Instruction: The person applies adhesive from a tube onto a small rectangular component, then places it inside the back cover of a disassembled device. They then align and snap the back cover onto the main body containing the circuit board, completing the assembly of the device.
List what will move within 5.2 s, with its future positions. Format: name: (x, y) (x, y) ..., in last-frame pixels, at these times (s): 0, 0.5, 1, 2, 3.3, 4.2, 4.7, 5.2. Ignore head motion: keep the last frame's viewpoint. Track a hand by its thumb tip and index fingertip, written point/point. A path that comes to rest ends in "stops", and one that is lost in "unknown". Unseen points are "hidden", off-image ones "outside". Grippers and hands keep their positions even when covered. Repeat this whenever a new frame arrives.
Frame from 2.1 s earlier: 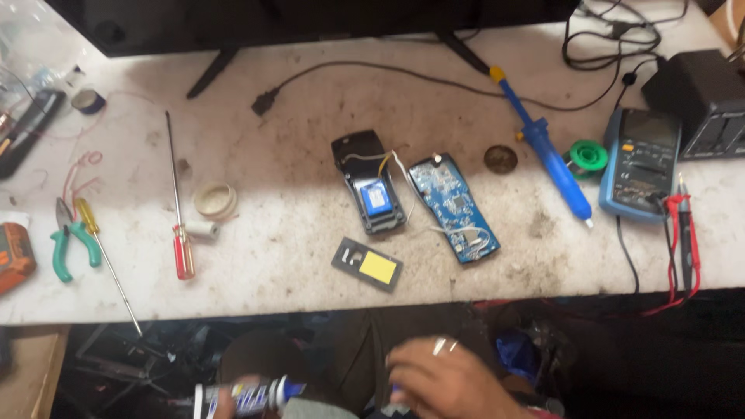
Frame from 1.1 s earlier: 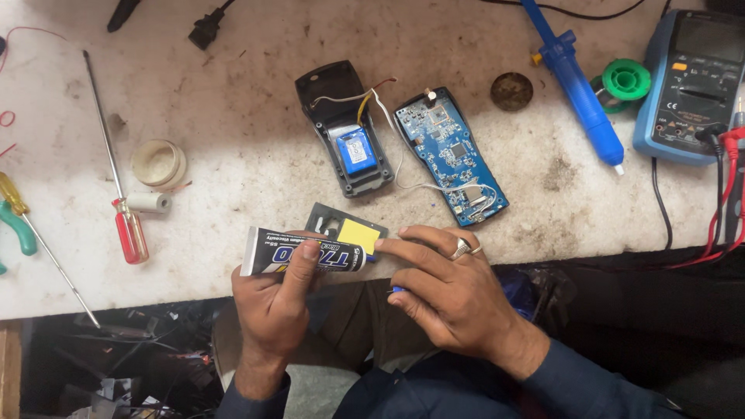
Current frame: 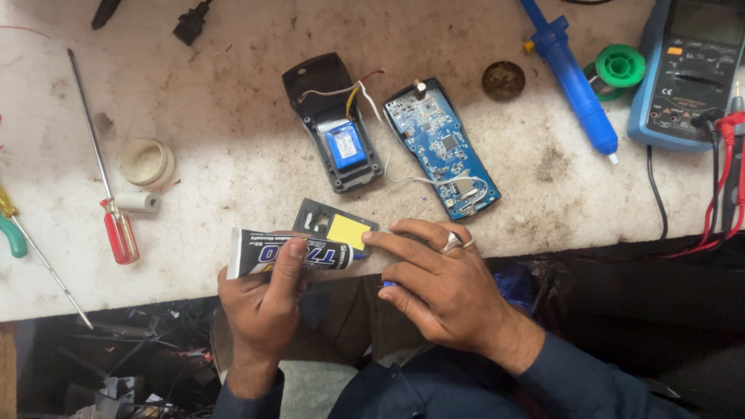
black and white adhesive tube: (292, 253) (289, 252) (287, 247) (284, 246) (278, 241) (269, 240) (269, 240) (258, 237)
left hand: (296, 240)/(305, 238) (296, 240)/(304, 239) (293, 237)/(301, 241) (290, 234)/(300, 241) (283, 230)/(291, 230) (273, 228)/(282, 233) (271, 228)/(280, 231) (266, 225)/(277, 234)

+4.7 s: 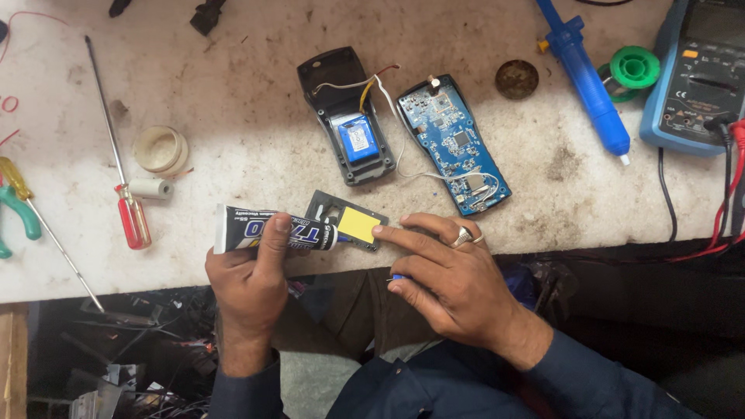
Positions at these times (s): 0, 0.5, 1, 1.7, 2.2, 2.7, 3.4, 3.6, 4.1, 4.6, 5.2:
black and white adhesive tube: (277, 232) (267, 228) (263, 229) (262, 226) (257, 227) (252, 225) (245, 221) (250, 222) (244, 219) (239, 221) (237, 221)
left hand: (280, 219)/(288, 223) (275, 216)/(285, 226) (267, 215)/(277, 223) (262, 213)/(275, 223) (260, 212)/(273, 225) (254, 210)/(265, 221) (247, 207)/(263, 224) (247, 207)/(262, 220) (245, 203)/(263, 220) stops

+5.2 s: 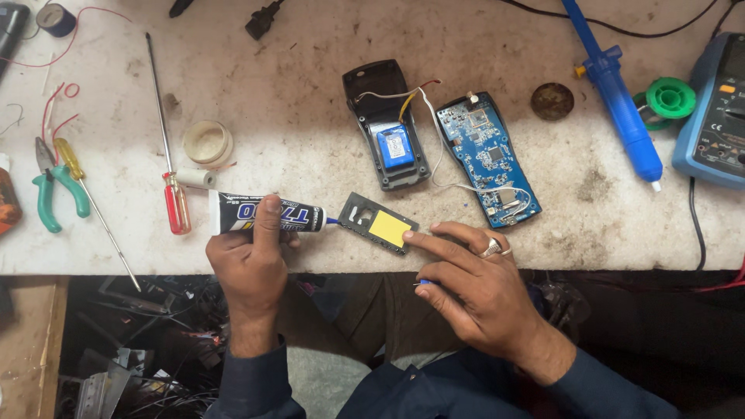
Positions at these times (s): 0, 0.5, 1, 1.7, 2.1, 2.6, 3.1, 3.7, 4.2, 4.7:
black and white adhesive tube: (269, 215) (266, 214) (270, 206) (269, 210) (271, 200) (276, 196) (280, 188) (285, 187) (285, 185) (304, 212)
left hand: (273, 199)/(291, 217) (270, 198)/(287, 212) (275, 190)/(293, 207) (273, 194)/(290, 211) (277, 185)/(295, 205) (279, 181)/(296, 201) (286, 173)/(300, 191) (287, 171)/(304, 189) (290, 169)/(305, 184) (303, 199)/(316, 203)

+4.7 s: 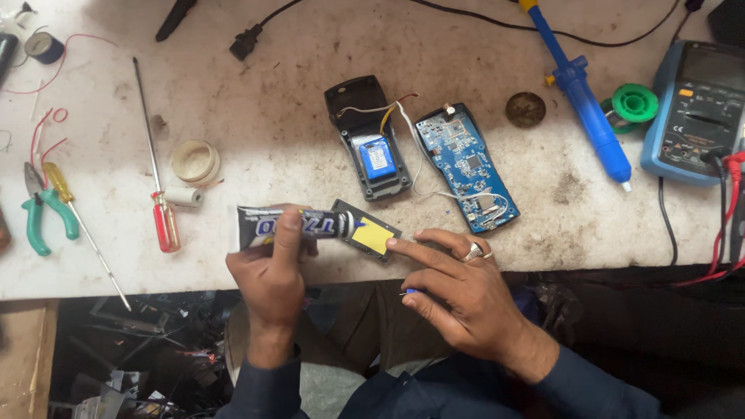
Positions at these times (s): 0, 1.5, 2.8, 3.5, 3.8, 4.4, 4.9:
black and white adhesive tube: (292, 226) (331, 247) (324, 250) (329, 250) (328, 252) stops
left hand: (291, 213)/(305, 216) (338, 240)/(336, 231) (329, 242)/(330, 236) (335, 243)/(333, 237) (334, 244)/(333, 238) (332, 245)/(331, 241) (329, 247)/(329, 245)
right hand: (407, 302)/(412, 292) (412, 291)/(418, 277) unknown

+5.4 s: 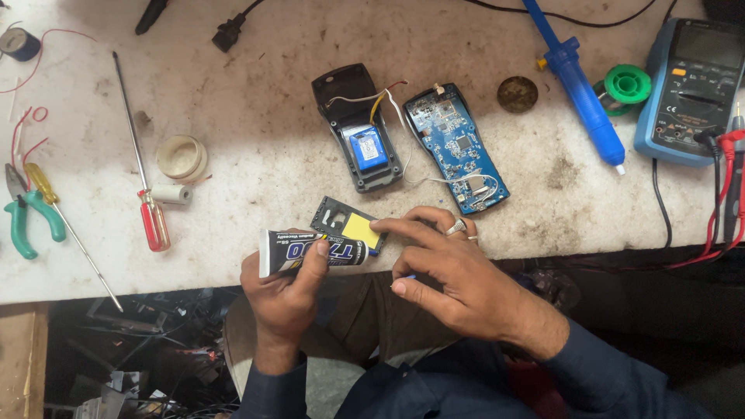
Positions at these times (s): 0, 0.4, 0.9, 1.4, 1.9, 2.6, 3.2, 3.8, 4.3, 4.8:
black and white adhesive tube: (314, 253) (272, 242) (293, 226) (322, 228) (321, 226) (313, 224) (307, 224) (301, 222) (297, 219) (292, 219)
small blue tube cap: (410, 277) (405, 281) (395, 290) stops
left hand: (322, 245)/(319, 239) (269, 234)/(273, 232) (294, 220)/(298, 218) (327, 220)/(329, 220) (325, 219)/(327, 221) (318, 218)/(321, 218) (311, 217)/(314, 215) (304, 216)/(307, 211) (300, 212)/(305, 212) (295, 211)/(301, 214)
right hand: (399, 295)/(403, 285) (398, 297)/(403, 288) (392, 305)/(399, 293) stops

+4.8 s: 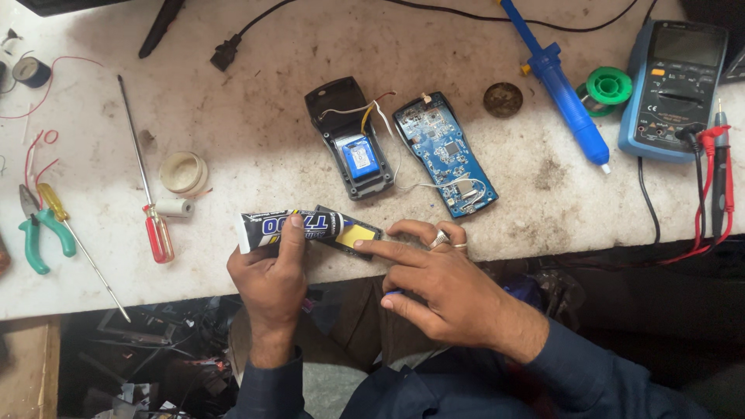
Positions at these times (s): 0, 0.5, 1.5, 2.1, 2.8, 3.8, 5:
black and white adhesive tube: (291, 228) (289, 227) (278, 224) (270, 222) (264, 223) (261, 221) (220, 251)
small blue tube cap: (395, 292) (396, 291) (395, 291) (396, 291) (395, 291) (396, 291) (402, 273)
left hand: (294, 220)/(300, 222) (291, 218)/(297, 222) (279, 213)/(287, 219) (273, 211)/(282, 222) (266, 213)/(280, 223) (263, 210)/(278, 222) (194, 254)/(217, 249)
right hand: (390, 309)/(398, 297) (391, 309)/(398, 297) (391, 308)/(396, 295) (390, 308)/(396, 296) (391, 308)/(397, 297) (391, 308)/(396, 297) (400, 288)/(395, 273)

